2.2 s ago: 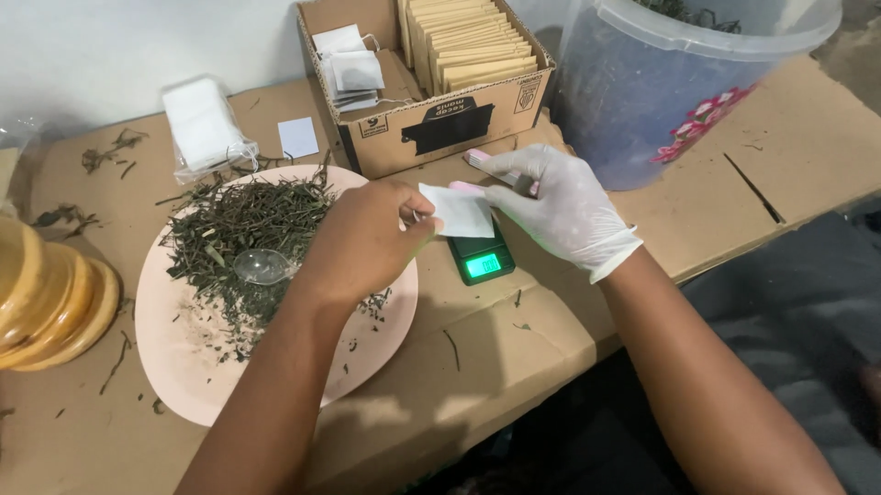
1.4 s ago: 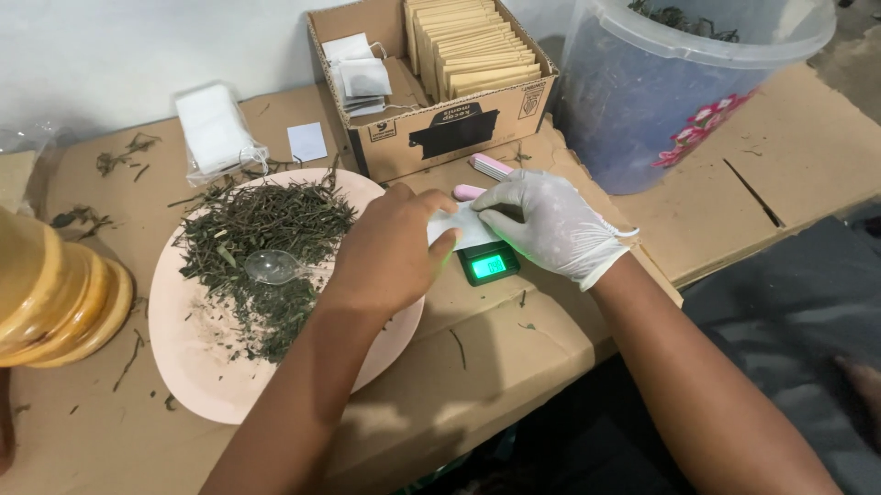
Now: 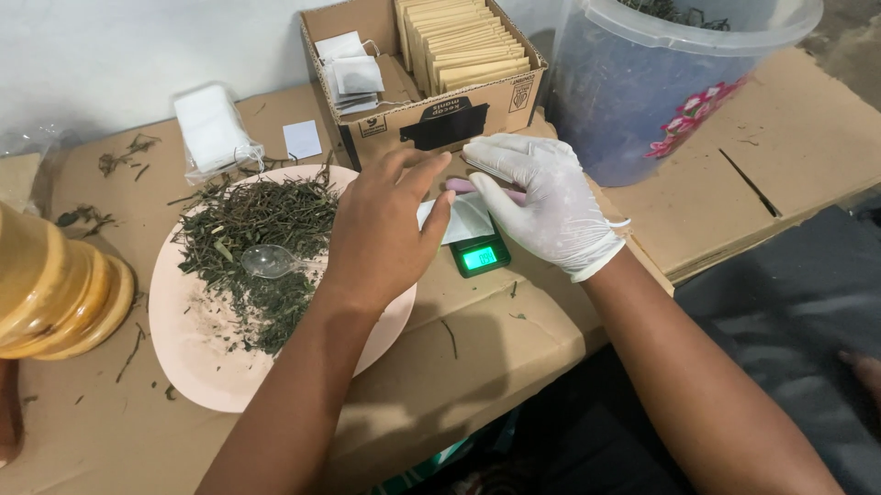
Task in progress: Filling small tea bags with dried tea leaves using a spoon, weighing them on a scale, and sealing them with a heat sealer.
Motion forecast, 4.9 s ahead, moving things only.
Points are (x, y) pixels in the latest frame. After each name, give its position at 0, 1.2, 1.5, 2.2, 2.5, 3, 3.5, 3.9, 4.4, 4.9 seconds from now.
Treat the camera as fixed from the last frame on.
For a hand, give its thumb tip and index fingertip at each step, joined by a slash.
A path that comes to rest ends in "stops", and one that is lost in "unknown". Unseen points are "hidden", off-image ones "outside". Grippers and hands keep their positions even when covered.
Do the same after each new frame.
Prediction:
filled white tea bag: (463, 219) (463, 219) (463, 219) (445, 223) (446, 186) (427, 154) (424, 160) (424, 162) (436, 166) (439, 167)
pink heat sealer: (501, 190) (501, 190) (501, 190) (501, 190) (501, 190) (501, 190) (510, 185) (510, 155) (485, 166) (476, 166)
left hand: (445, 194)/(447, 156) (448, 195)/(447, 155) (447, 194)/(446, 153) (440, 189)/(437, 144) (429, 175)/(419, 130) (420, 156)/(423, 162) (408, 158)/(417, 162) (406, 154)/(417, 158) (414, 172)/(425, 161) (418, 172)/(434, 163)
right hand: (476, 181)/(460, 152) (467, 188)/(451, 154) (462, 193)/(449, 164) (456, 223)/(449, 207) (455, 187)/(453, 183) (442, 164)/(459, 123) (491, 208)/(489, 146) (498, 184)/(504, 131) (474, 194)/(464, 126) (476, 185)/(458, 142)

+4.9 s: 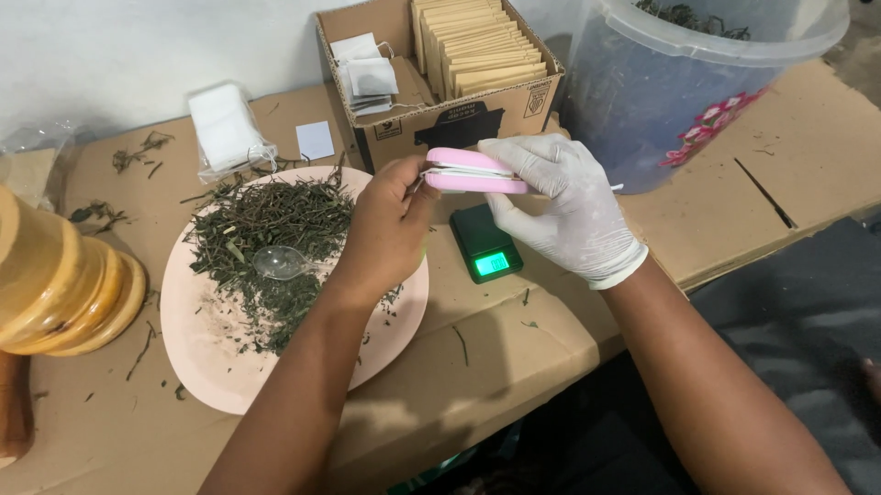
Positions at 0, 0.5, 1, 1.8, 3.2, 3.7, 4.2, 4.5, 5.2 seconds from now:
filled white tea bag: (454, 172) (455, 174) (455, 175) hidden (455, 218) (454, 214) (455, 206) (448, 206) (446, 192)
pink heat sealer: (493, 172) (492, 175) (491, 177) (484, 180) (479, 181) (479, 180) (480, 179) (474, 176) (485, 163)
left hand: (433, 176)/(448, 167) (433, 175)/(449, 164) (433, 175)/(447, 161) (472, 197)/(460, 169) (471, 187)/(459, 169) (467, 185)/(457, 164) (466, 185)/(455, 159) (458, 179)/(447, 158) (455, 187)/(431, 123)
right hand: (491, 190)/(474, 147) (490, 190)/(472, 152) (489, 187)/(467, 152) (488, 195)/(468, 163) (469, 197)/(464, 174) (467, 196)/(460, 166) (466, 202)/(469, 163) (465, 195)/(463, 167) (465, 183)/(465, 176)

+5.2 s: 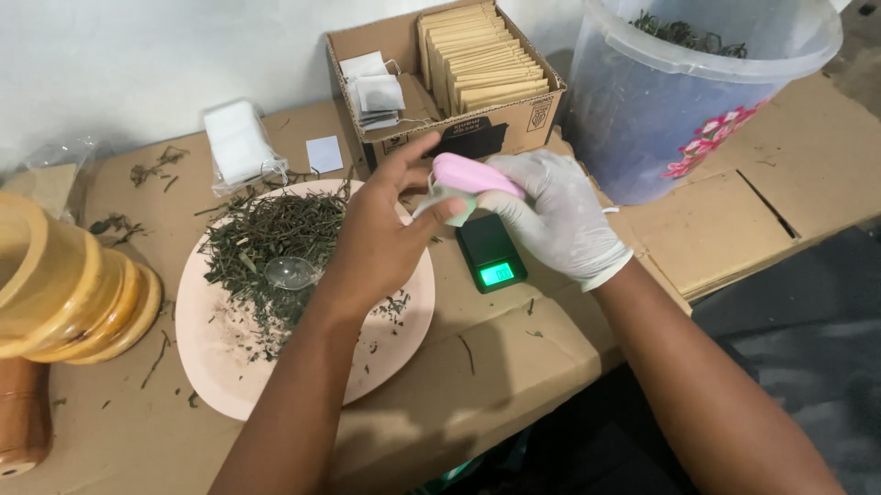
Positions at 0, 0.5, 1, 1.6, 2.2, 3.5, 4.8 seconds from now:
filled white tea bag: (452, 205) (450, 193) (419, 167) (434, 162) (407, 100) (354, 73) (375, 88)
pink heat sealer: (489, 177) (500, 161) (517, 197) (490, 192) stops
left hand: (460, 200)/(436, 139) (430, 183)/(406, 128) (394, 167)/(362, 158) (404, 173)/(416, 144) (379, 118)/(381, 87) (335, 85)/(342, 41) (206, 185)/(206, 143)
right hand: (469, 197)/(469, 190) (480, 188)/(485, 141) (481, 209)/(509, 150) (461, 197)/(452, 151) (425, 120)/(410, 67) (357, 73)/(346, 44) (266, 152)/(273, 149)

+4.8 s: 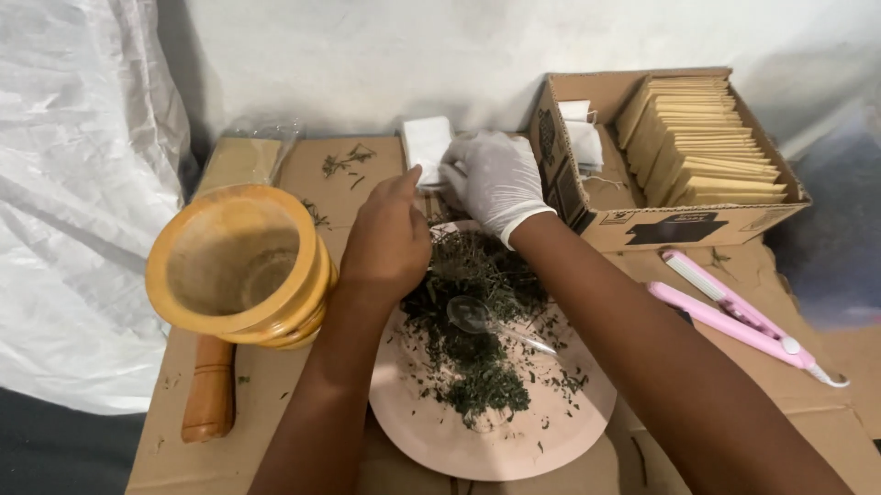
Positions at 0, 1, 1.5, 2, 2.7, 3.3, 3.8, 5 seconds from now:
plastic pack of empty tea bags: (429, 151) (481, 206) (490, 200) (488, 212) (518, 248) (502, 204) (491, 158) (456, 156)
empty white tea bag: hidden hidden hidden (532, 235) (557, 194) (461, 154) (437, 139) (415, 155)
left hand: (414, 210)/(418, 165) (485, 239)/(476, 180) (474, 243)/(492, 183) (477, 248)/(484, 176) (537, 296)/(517, 202) (505, 239)/(479, 149) (474, 204)/(444, 129) (427, 192)/(432, 150)
right hand: (442, 172)/(448, 170) (523, 236)/(509, 207) (501, 246)/(511, 242) (539, 242)/(538, 236) (576, 200)/(574, 188) (530, 243)/(516, 186) (507, 187)/(506, 144) (467, 170)/(454, 150)

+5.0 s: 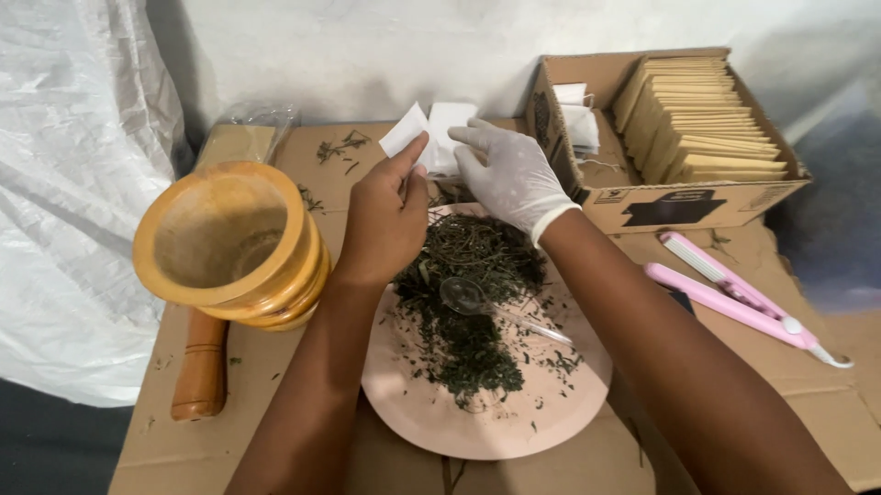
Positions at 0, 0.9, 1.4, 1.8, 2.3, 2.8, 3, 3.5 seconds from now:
plastic pack of empty tea bags: (449, 138) (461, 157) stops
empty white tea bag: (403, 132) (483, 264) (504, 302) (461, 286) (452, 284) (446, 279) (445, 279) (465, 291)
clear plastic spoon: (501, 311) (501, 311) (511, 322) (517, 329) (553, 277) (572, 305) (572, 307) (552, 315)
left hand: (416, 169)/(421, 128) (498, 298)/(473, 235) (513, 324)/(505, 274) (464, 302)/(458, 255) (460, 304)/(449, 253) (458, 299)/(442, 240) (459, 300)/(440, 239) (474, 307)/(464, 260)
right hand: (459, 151)/(447, 132) (516, 272)/(514, 227) (520, 316)/(512, 293) (523, 341)/(533, 327) (573, 283)/(579, 266) (604, 313)/(606, 305) (603, 314)/(604, 304) (576, 326)/(570, 311)

